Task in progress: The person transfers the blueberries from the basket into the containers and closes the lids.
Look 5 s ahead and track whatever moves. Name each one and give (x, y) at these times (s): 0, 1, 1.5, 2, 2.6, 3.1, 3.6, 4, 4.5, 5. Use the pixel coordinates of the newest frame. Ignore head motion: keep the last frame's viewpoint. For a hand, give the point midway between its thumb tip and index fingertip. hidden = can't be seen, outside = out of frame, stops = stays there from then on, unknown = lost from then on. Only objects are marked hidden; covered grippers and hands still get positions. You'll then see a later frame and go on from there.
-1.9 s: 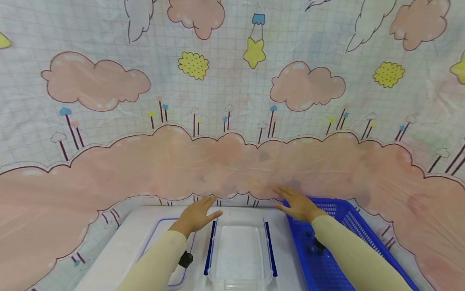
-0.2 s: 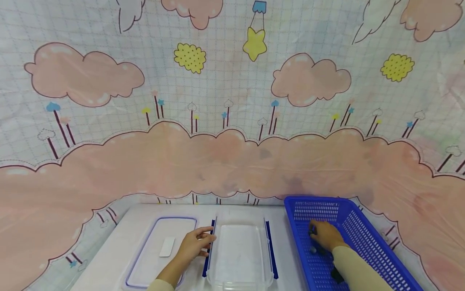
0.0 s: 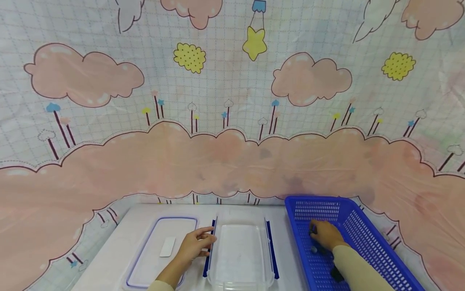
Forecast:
dark blueberry: (313, 229) (310, 225) (309, 221) (305, 222) (301, 222) (297, 218) (287, 214) (281, 209) (275, 208) (268, 210)
right hand: (305, 233) (300, 228) (299, 223) (298, 222) (296, 221) (291, 218) (283, 214) (276, 209) (271, 207) (263, 209)

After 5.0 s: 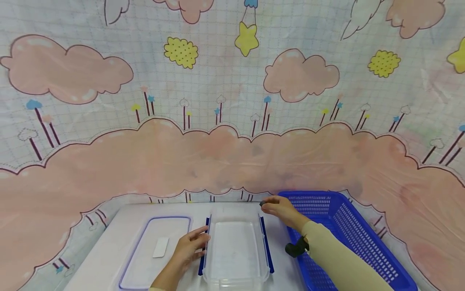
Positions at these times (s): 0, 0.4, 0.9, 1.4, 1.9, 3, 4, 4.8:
dark blueberry: (262, 205) (251, 206) (238, 206) (225, 210) (220, 217) (221, 224) stops
right hand: (257, 204) (248, 205) (234, 207) (220, 210) (215, 216) (218, 221) (319, 201) (324, 224)

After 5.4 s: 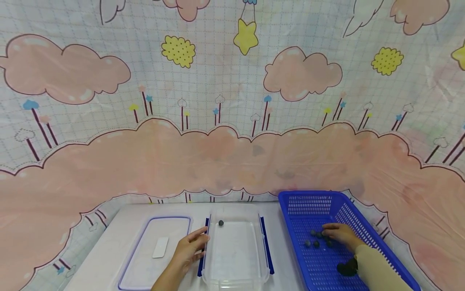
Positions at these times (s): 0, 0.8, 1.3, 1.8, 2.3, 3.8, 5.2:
dark blueberry: (324, 233) (323, 234) (323, 233) (323, 231) (323, 226) (300, 220) (280, 220)
right hand: (319, 229) (318, 231) (318, 231) (318, 229) (318, 224) (294, 219) (274, 221)

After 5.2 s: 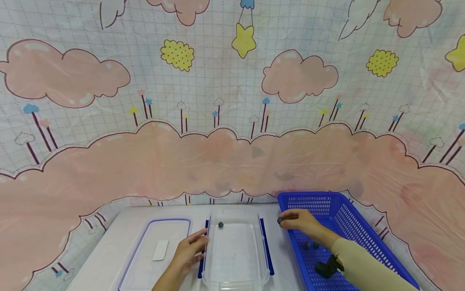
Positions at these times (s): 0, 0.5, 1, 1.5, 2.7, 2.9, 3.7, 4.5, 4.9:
dark blueberry: (280, 221) (269, 216) (262, 216) (253, 214) (229, 218) (227, 221) (223, 231) (217, 236) (217, 236)
right hand: (274, 221) (264, 217) (257, 217) (249, 214) (225, 218) (222, 221) (219, 231) (225, 217) (266, 199)

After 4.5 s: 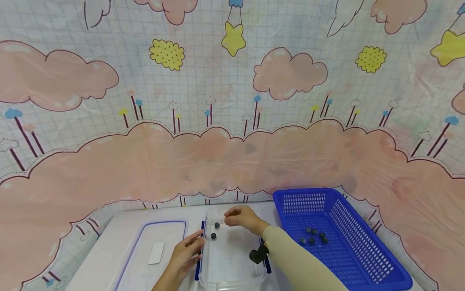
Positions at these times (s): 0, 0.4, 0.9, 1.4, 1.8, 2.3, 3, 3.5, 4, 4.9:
dark blueberry: (322, 235) (322, 235) (322, 235) (322, 235) (322, 235) (321, 237) (322, 232) (316, 225) (308, 220) (293, 215)
right hand: (220, 217) (260, 197) (306, 209) (316, 226) (315, 232) (315, 234) (316, 230) (310, 224) (302, 218) (288, 213)

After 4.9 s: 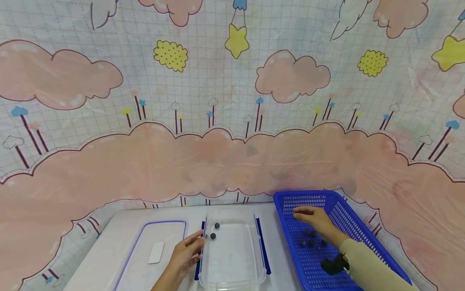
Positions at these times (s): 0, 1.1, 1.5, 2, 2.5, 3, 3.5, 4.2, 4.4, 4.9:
dark blueberry: (294, 214) (275, 212) (267, 212) (258, 211) (247, 213) (235, 214) (230, 214) (226, 222) (226, 226) (225, 231)
right hand: (288, 213) (270, 210) (262, 208) (253, 208) (242, 210) (230, 210) (224, 211) (221, 219) (220, 222) (220, 228)

